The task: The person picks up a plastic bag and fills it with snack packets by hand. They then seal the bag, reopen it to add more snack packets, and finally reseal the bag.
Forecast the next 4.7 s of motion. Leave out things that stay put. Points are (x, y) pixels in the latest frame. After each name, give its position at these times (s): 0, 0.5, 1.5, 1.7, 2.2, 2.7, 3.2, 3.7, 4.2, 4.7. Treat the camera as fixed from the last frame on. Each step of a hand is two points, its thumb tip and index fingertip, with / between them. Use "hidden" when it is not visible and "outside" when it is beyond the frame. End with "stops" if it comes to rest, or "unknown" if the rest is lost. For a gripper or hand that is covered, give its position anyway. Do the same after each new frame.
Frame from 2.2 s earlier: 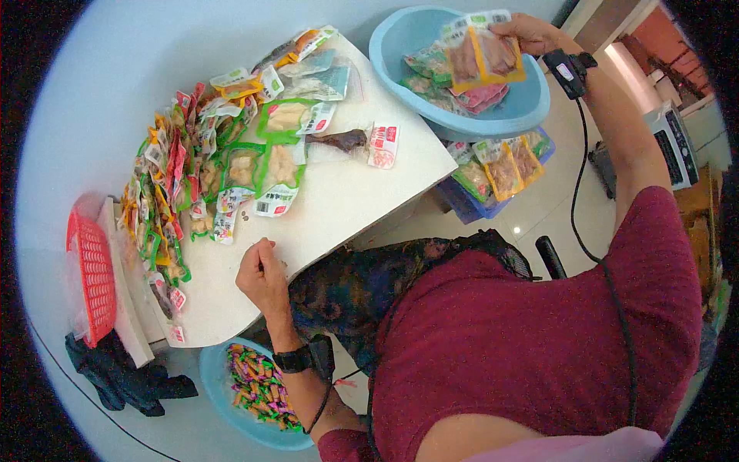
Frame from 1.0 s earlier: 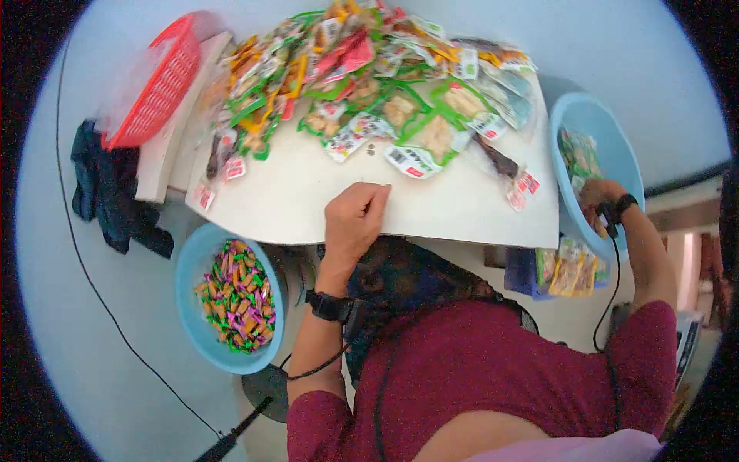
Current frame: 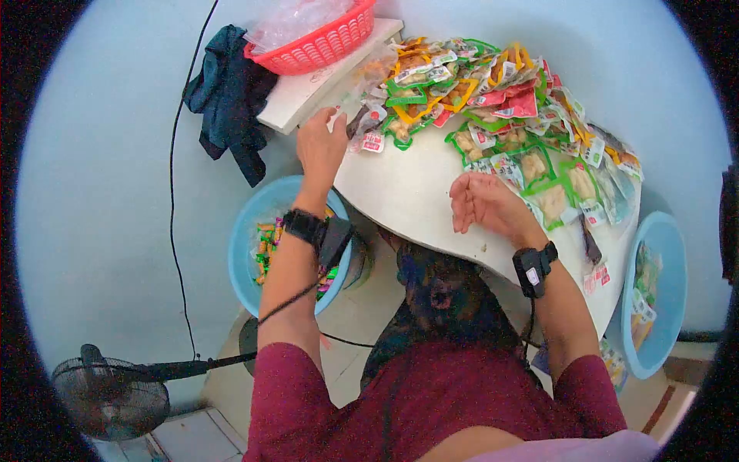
clear plastic zip bag: (298, 20) (298, 20) (298, 20) (298, 20) (303, 18) (296, 25) (366, 78) (385, 165) (396, 177) (403, 187)
left hand: (344, 114)/(334, 114) (358, 103)/(351, 106) (350, 107)/(346, 108) (342, 62)/(335, 62) (319, 17)/(288, 10) (267, 12)/(263, 14) (327, 25)/(349, 29) (331, 164)/(359, 158) (316, 188)/(337, 181) (349, 192)/(356, 201)
right hand: (472, 181)/(456, 195) (463, 191)/(447, 203) (449, 199)/(438, 210) (448, 201)/(436, 210) (439, 209)/(433, 214) (439, 208)/(433, 215) (449, 197)/(427, 193) (461, 175)/(450, 183) (465, 175)/(457, 175) (462, 180)/(455, 180)

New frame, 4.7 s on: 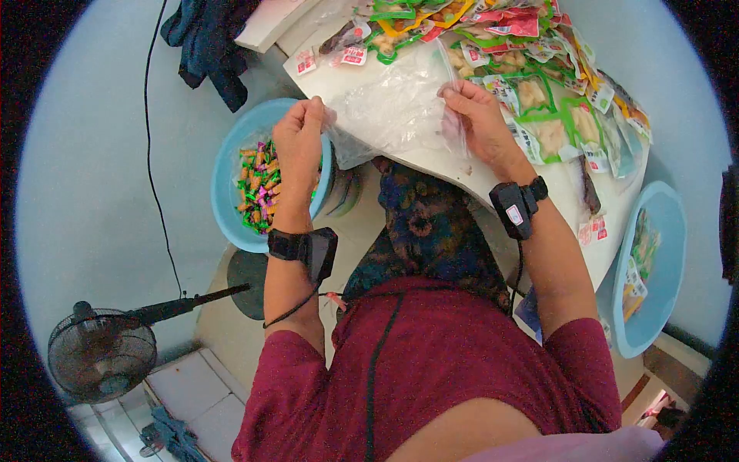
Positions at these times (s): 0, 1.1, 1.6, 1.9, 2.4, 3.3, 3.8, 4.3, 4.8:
clear plastic zip bag: (390, 109) (378, 109) (380, 121) (389, 127) (407, 134) (395, 124) (390, 126) (374, 131) (385, 129)
left hand: (318, 100)/(328, 111) (265, 118)/(265, 119) (448, 165)/(422, 132) (442, 173)/(428, 147) (440, 178)/(435, 157) (399, 141)/(403, 117) (410, 174)/(411, 138) (381, 159)/(387, 148) (396, 160)/(399, 148)
right hand: (447, 92)/(440, 93) (444, 94)/(448, 102) (427, 132)/(435, 143) (427, 143)/(433, 152) (441, 160)/(445, 163) (440, 170)/(455, 132) (449, 131)/(469, 145) (441, 152)/(460, 157) (460, 150)/(462, 142)

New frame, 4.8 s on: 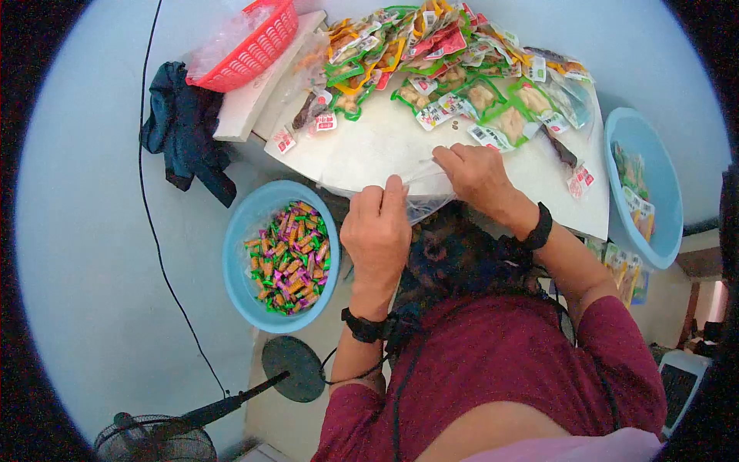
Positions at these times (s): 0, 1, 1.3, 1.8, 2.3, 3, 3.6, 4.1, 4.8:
clear plastic zip bag: (379, 171) (397, 146) (398, 143) (391, 147) (382, 146) (380, 148) stops
green-edged snack packet with barcode: (507, 127) (507, 127) (507, 127) (503, 127) (525, 158) (522, 176) (468, 158) (423, 150) (380, 160)
left hand: (399, 191)/(398, 180) (422, 158)/(423, 154) (425, 157)/(424, 154) (423, 156)/(422, 155) (422, 157)/(422, 158) (417, 153)/(416, 147) (436, 157)/(434, 149) (448, 157)/(447, 147) (439, 156)/(438, 145)
right hand: (444, 166)/(443, 158) (542, 140)/(541, 131) (506, 163)/(506, 142) (502, 168)/(497, 154) (556, 180)/(548, 173) (553, 165)/(547, 162) (498, 148)/(491, 137) (463, 150)/(453, 129) (422, 153)/(416, 148)

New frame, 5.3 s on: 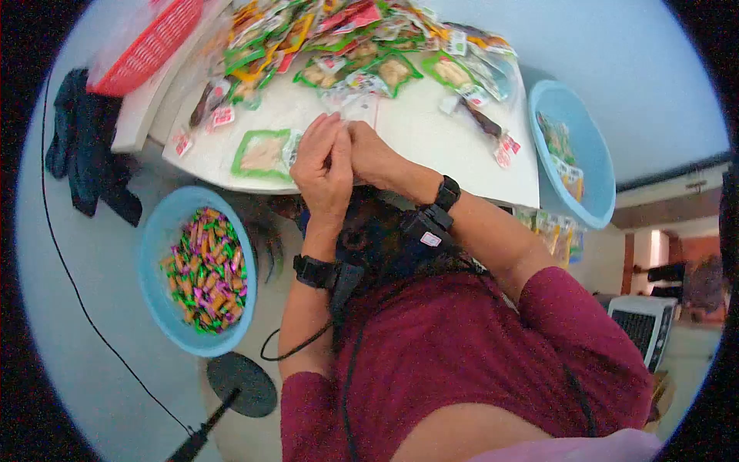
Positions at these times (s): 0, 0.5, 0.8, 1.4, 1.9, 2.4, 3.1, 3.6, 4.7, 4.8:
green-edged snack packet with red logo: (454, 75) (454, 75) (453, 75) (451, 76) (445, 116) (381, 130) (293, 112) (283, 112) stops
right hand: (323, 150)/(320, 152) (473, 77)/(483, 77) (464, 92)/(487, 88) (455, 94)/(475, 82) (464, 114)/(461, 102) (410, 128)/(392, 111) (334, 108)/(331, 113) (326, 103)/(321, 110) (345, 38)/(339, 44) (365, 39)/(358, 44)

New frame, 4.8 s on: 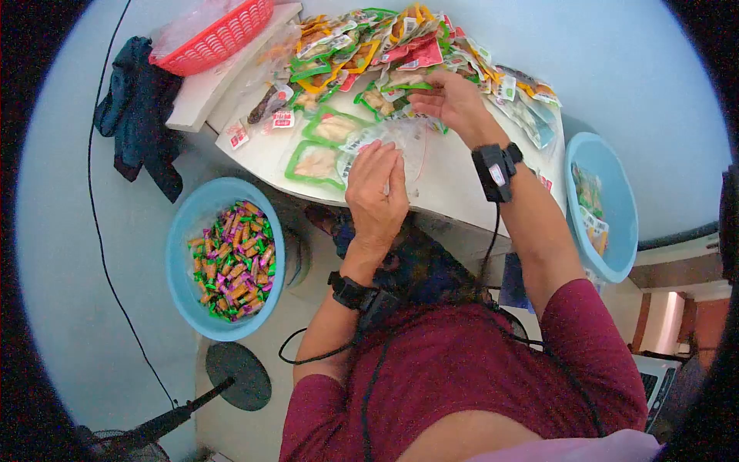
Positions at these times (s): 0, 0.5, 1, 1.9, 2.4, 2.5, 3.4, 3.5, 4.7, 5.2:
clear plastic zip bag: (356, 154) (368, 155) (364, 154) (346, 159) (347, 154) (347, 154) (345, 166) (343, 166) (351, 159) (356, 154)
green-edged snack packet with white label: (409, 85) (481, 128) (448, 187) (434, 181) (437, 170) (438, 171) (398, 182) (361, 164) (320, 164) (320, 164)
left hand: (396, 160)/(397, 148) (403, 158)/(403, 145) (408, 158)/(407, 146) (404, 156)/(397, 156) (393, 150)/(390, 153) (393, 150)/(390, 153) (411, 159)/(405, 150) (409, 160)/(404, 150) (400, 160)/(397, 150) (408, 162)/(406, 155)
right hand: (427, 75)/(419, 78) (509, 128)/(505, 124) (446, 161)/(436, 150) (429, 160)/(430, 144) (468, 163)/(461, 157) (468, 161)/(458, 155) (427, 177)/(410, 161) (406, 169)/(391, 158) (357, 177)/(352, 172) (441, 149)/(436, 149)

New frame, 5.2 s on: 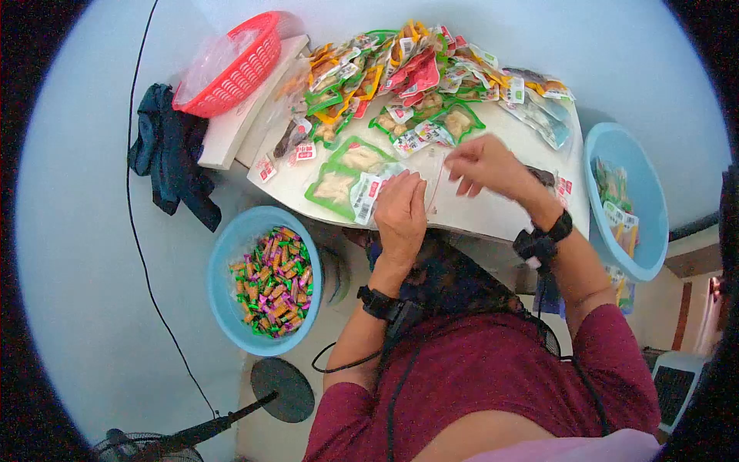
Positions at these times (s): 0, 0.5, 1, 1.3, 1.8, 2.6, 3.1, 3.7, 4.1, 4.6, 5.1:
clear plastic zip bag: (369, 181) (380, 178) (385, 175) (383, 177) (377, 180) (358, 186) (352, 187) (354, 186) (361, 188) stops
green-edged snack packet with red dot: hidden hidden (447, 70) (447, 69) (508, 80) (445, 198) (430, 192) (458, 168) (474, 193) (431, 191) (376, 182)
red snack packet: (421, 79) (421, 79) (421, 79) (421, 79) (460, 151) hidden hidden hidden (452, 152) stops
left hand: (419, 184)/(416, 177) (422, 191)/(420, 179) (425, 189)/(421, 176) (424, 189)/(421, 178) (423, 190)/(420, 180) (409, 183)/(404, 173) (403, 188)/(400, 179) (419, 195)/(410, 182) (406, 187)/(403, 182) (424, 189)/(425, 181) (422, 185)/(421, 173)
right hand: (449, 166)/(446, 167) (505, 41)/(498, 39) (445, 63)/(449, 77) (456, 63)/(457, 75) (540, 77)/(536, 78) (433, 171)/(432, 166) (440, 178)/(434, 155) (495, 164)/(485, 157) (512, 174)/(504, 170) (457, 176)/(444, 169) (415, 191)/(401, 183)

